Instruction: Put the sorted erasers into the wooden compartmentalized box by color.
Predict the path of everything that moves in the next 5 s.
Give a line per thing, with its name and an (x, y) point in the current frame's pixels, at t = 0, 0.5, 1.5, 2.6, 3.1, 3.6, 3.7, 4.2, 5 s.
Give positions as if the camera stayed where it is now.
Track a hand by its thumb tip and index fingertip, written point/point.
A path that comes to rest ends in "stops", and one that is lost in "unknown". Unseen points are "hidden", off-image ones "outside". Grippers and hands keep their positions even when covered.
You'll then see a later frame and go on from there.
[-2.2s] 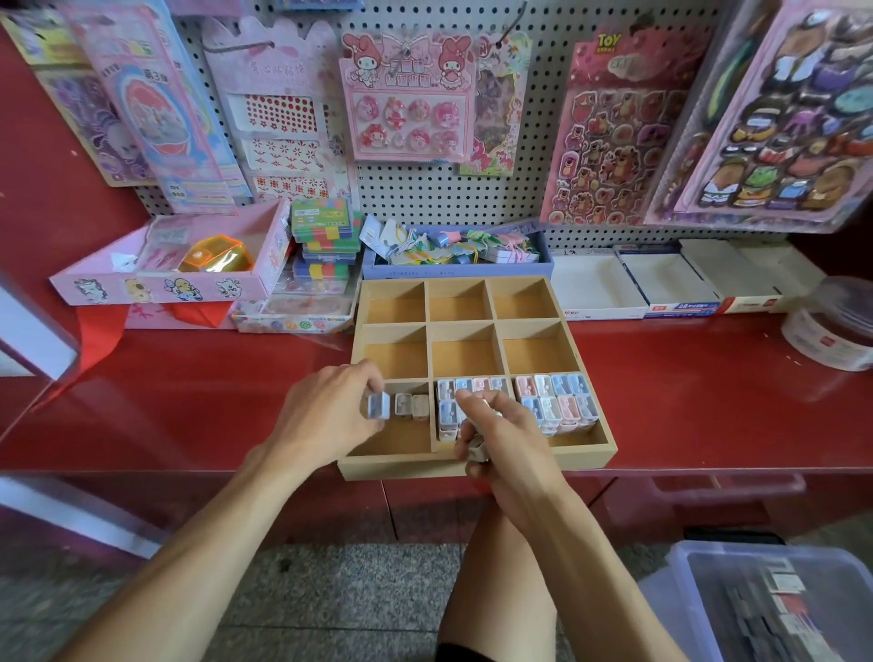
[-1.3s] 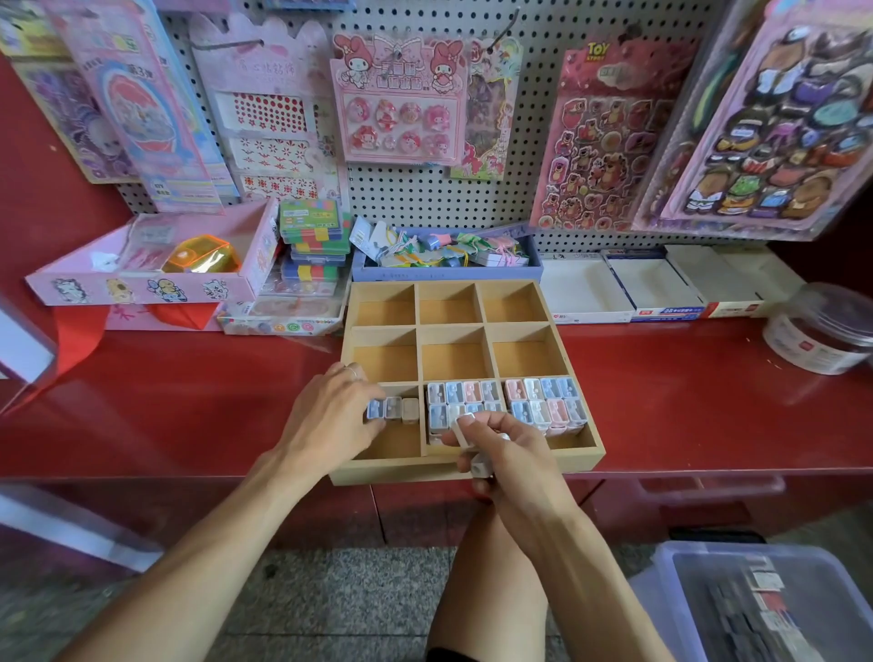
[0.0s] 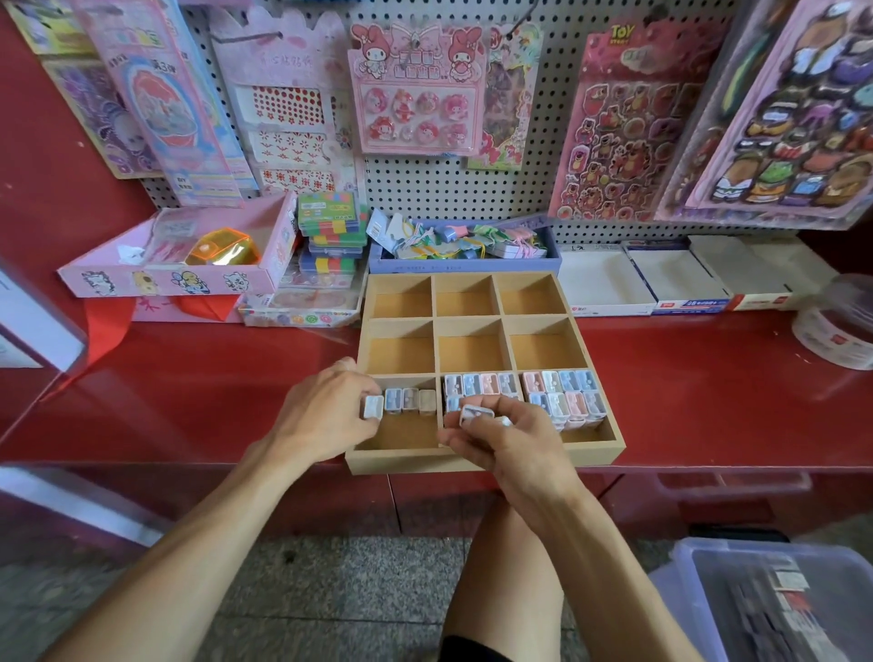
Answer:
small blue-gray wrapped eraser: (476, 415) (475, 417) (432, 404) hidden hidden hidden hidden hidden hidden
small white wrapped eraser: hidden hidden (494, 420) (499, 413) (429, 398) (406, 397) (406, 397) (407, 392) hidden
left hand: (379, 413)/(386, 391) (386, 402)/(389, 383) (443, 421)/(443, 389) (469, 416)/(467, 386) (442, 411)/(442, 386) (412, 396)/(416, 381) (412, 397)/(415, 382) (414, 394)/(411, 375) (738, 586)/(752, 601)
right hand: (460, 418)/(456, 408) (461, 415)/(459, 419) (494, 381)/(483, 423) (494, 411)/(500, 415) (509, 396)/(500, 395) (662, 420)/(647, 417) (661, 424)/(647, 421) (672, 433)/(656, 427) outside

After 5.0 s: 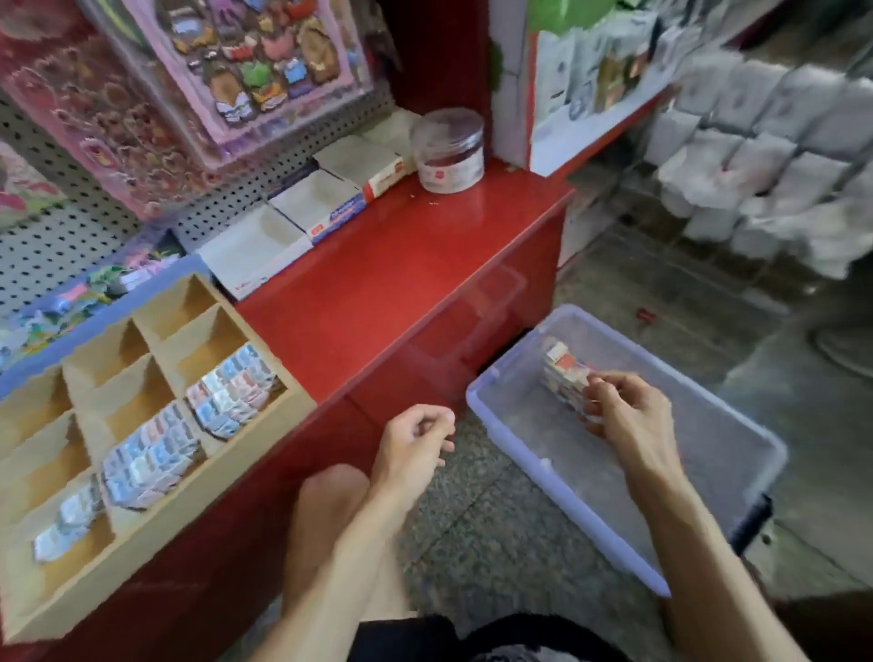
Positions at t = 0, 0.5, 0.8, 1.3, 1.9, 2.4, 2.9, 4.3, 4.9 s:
small white wrapped eraser: hidden (567, 449) (554, 455) (572, 444) (543, 393) (273, 388) (58, 498) hidden hidden
left hand: (447, 417)/(456, 421) (532, 392)/(530, 398) (536, 397)/(525, 404) (533, 398)/(524, 400) (441, 395)/(456, 393) (179, 486)/(191, 476) outside (250, 453)/(260, 450) (543, 396)/(548, 402)
right hand: (597, 385)/(581, 386) (614, 457)/(608, 458) (550, 458)/(557, 456) (563, 447)/(570, 444) (535, 400)/(540, 387) (270, 403)/(272, 387) (51, 514)/(61, 485) (318, 327)/(323, 317) (683, 399)/(673, 410)

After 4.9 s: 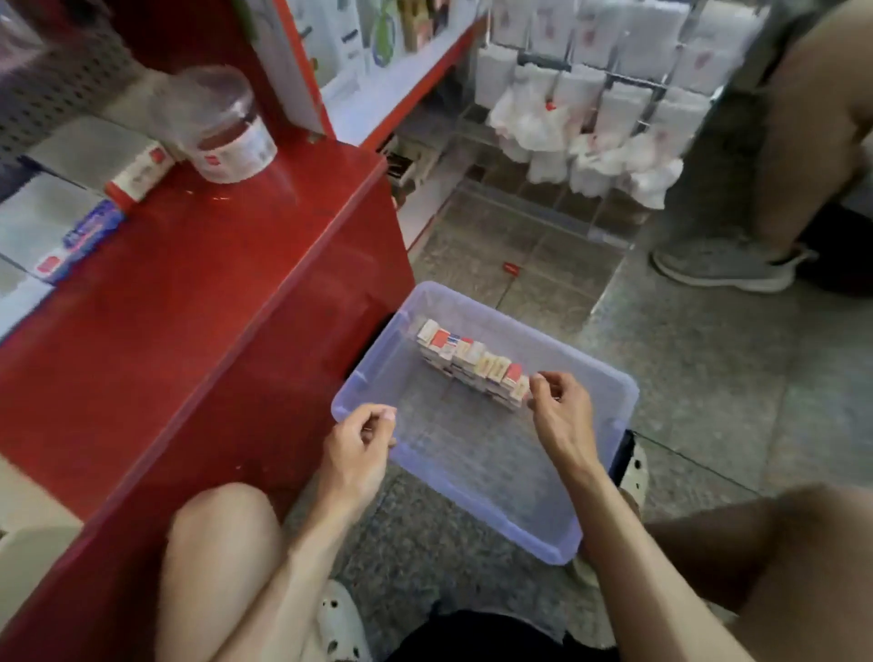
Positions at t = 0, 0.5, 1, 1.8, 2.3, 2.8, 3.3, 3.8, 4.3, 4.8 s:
blue and white sleeved eraser: hidden hidden hidden (507, 398) (514, 383) (423, 376) (161, 498) outside outside outside
beige sleeved eraser: hidden hidden hidden hidden (529, 384) (443, 369) (222, 444) outside outside outside
red sleeved eraser: (511, 374) (511, 374) (514, 370) (525, 383) (541, 375) (459, 358) (228, 427) outside outside outside
beige eraser with black lettering: (521, 388) (521, 388) (530, 383) (538, 395) (553, 387) (476, 366) (279, 414) outside outside outside
left hand: (391, 413)/(398, 418) (426, 404)/(422, 412) (426, 399)/(420, 414) (426, 400)/(419, 415) (426, 398)/(421, 412) (358, 406)/(370, 407) (208, 458)/(199, 437) outside outside outside
right hand: (534, 373)/(527, 386) (516, 391)/(513, 406) (495, 366)/(507, 381) (503, 386)/(518, 389) (519, 379)/(527, 375) (433, 370)/(435, 356) (179, 460)/(209, 424) outside outside outside

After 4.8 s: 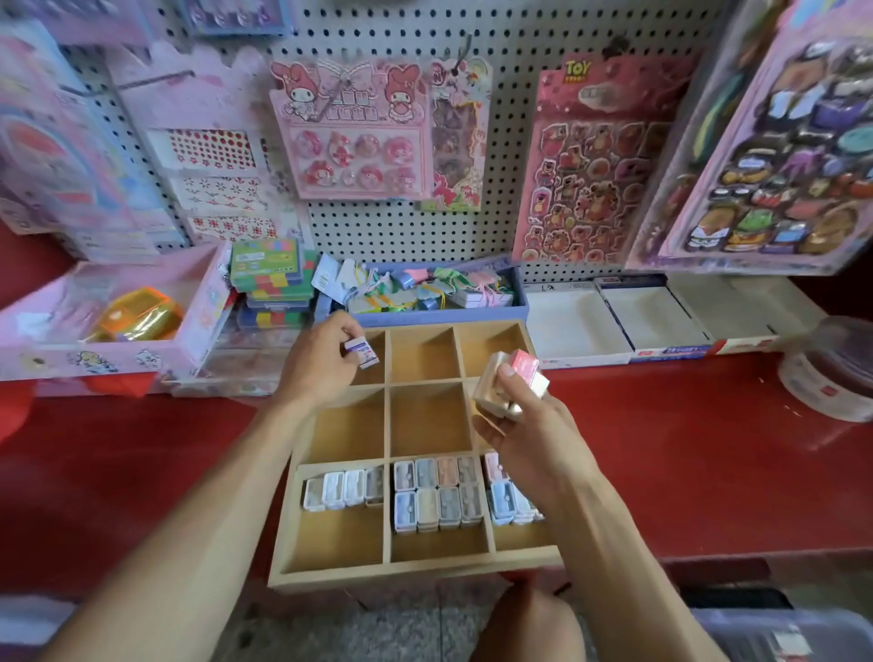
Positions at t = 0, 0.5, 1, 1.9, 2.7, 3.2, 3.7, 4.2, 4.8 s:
blue and white sleeved eraser: (362, 352) (375, 327) stops
beige sleeved eraser: (490, 384) (476, 378) (454, 379) (365, 396) (375, 396) stops
blue and white sleeved eraser: hidden hidden hidden (468, 399) (397, 364) (376, 328) (377, 332) stops
red sleeved eraser: (522, 369) (509, 366) (492, 371) (505, 388) (487, 377) (490, 390) (479, 393) (445, 403) (467, 412)
red sleeved eraser: hidden hidden hidden hidden (462, 403) (468, 402) (458, 405) (493, 406) (480, 402)
beige eraser with black lettering: (537, 385) (520, 380) hidden hidden hidden hidden hidden (515, 414) (513, 408)
left hand: (354, 355)/(361, 342) (378, 335)/(370, 313) (456, 384)/(456, 343) (361, 405)/(376, 382) (391, 366)/(400, 344) (372, 337)/(371, 324) (448, 368)/(451, 365) (436, 387)/(447, 379) (465, 394)/(471, 395)
right hand: (497, 370)/(480, 371) (481, 370)/(465, 368) (465, 367)/(438, 374) (477, 387)/(454, 392) (455, 372)/(445, 391) (461, 397)/(457, 398) (448, 403)/(454, 391) (495, 400)/(471, 404) (493, 392)/(486, 402)

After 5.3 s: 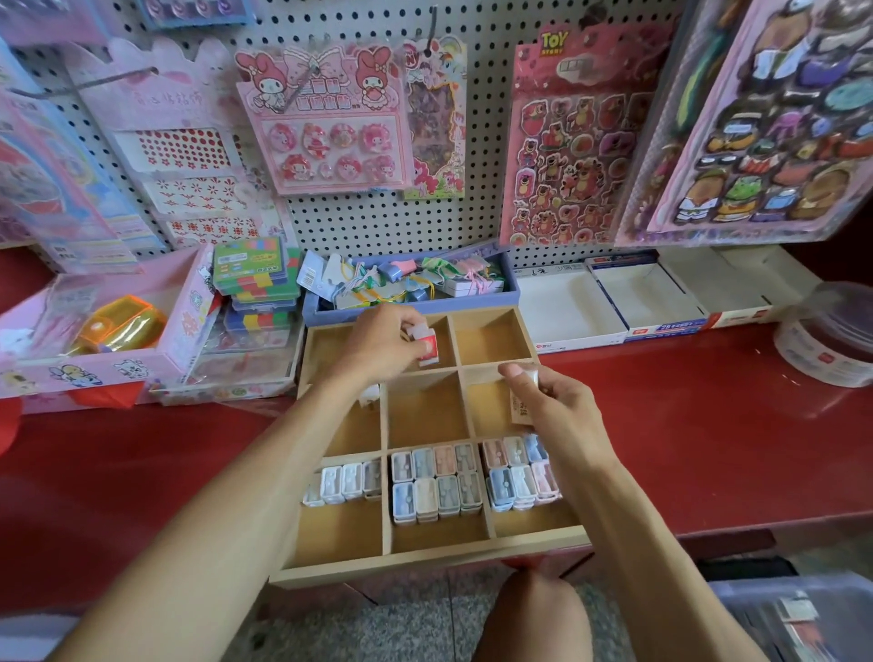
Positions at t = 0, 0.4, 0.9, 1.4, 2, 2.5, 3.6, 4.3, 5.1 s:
red sleeved eraser: (424, 345) (438, 325) stops
red sleeved eraser: (427, 349) (439, 329) (441, 326) (441, 330) stops
beige eraser with black lettering: (524, 396) (524, 395) (533, 379) (469, 376) (366, 397) (364, 391) hidden hidden hidden
left hand: (427, 347)/(429, 333) (436, 333)/(438, 306) (439, 328)/(439, 305) (467, 381)/(475, 355) (369, 405)/(370, 391) (377, 403)/(374, 374) outside outside outside
right hand: (503, 357)/(500, 394) (529, 378)/(531, 386) (532, 386)/(540, 388) (475, 395)/(483, 397) (611, 401)/(601, 388) (667, 422)/(657, 410) outside outside outside

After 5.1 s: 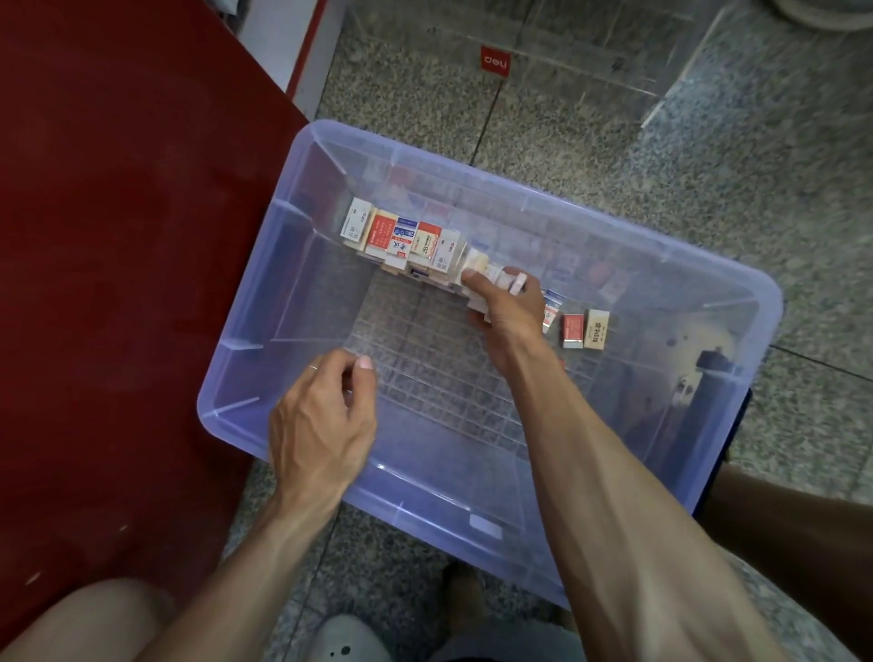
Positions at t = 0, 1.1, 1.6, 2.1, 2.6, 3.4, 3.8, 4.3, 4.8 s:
beige sleeved eraser: (473, 263) (486, 310) outside hidden hidden outside hidden hidden hidden
bunch of assorted sleeved erasers: (505, 285) (530, 333) outside hidden hidden hidden hidden hidden hidden
left hand: (360, 357)/(360, 384) (325, 368)/(337, 381) outside unknown
right hand: (460, 276)/(491, 271) (460, 330)/(502, 293) outside unknown

